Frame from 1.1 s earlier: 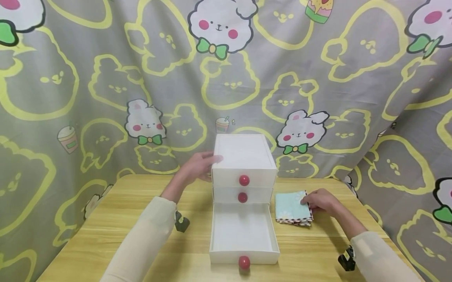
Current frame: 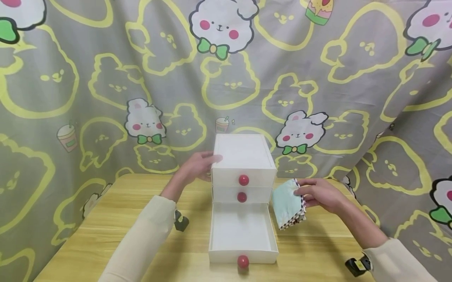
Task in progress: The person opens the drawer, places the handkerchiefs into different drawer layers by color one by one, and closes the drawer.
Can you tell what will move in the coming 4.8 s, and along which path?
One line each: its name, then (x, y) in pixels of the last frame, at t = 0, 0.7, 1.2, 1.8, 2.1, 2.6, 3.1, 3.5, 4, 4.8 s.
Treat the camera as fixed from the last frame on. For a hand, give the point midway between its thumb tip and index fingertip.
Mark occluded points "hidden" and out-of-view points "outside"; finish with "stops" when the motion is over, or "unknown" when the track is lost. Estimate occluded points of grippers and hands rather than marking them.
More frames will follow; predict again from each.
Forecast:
folded light blue and checkered handkerchiefs: (288, 204) (281, 210) (268, 211) (256, 216) (249, 219) (242, 222) (239, 224) stops
right hand: (296, 188) (287, 195) (274, 199) (261, 205) (257, 208) (251, 213) stops

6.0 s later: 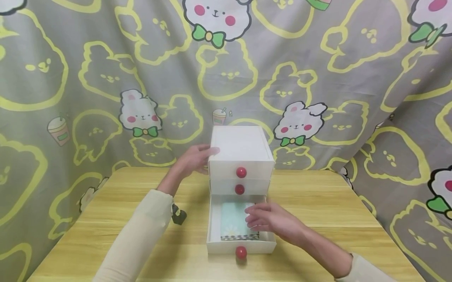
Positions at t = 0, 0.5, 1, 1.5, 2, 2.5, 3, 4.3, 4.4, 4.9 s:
white drawer with red knob: (241, 227) (241, 227) (240, 227) (241, 227) (240, 223) (240, 217) (239, 216) (239, 204) stops
right hand: (248, 214) (245, 258) (243, 268) (239, 260) (239, 251) (237, 237) (237, 236) (239, 209) stops

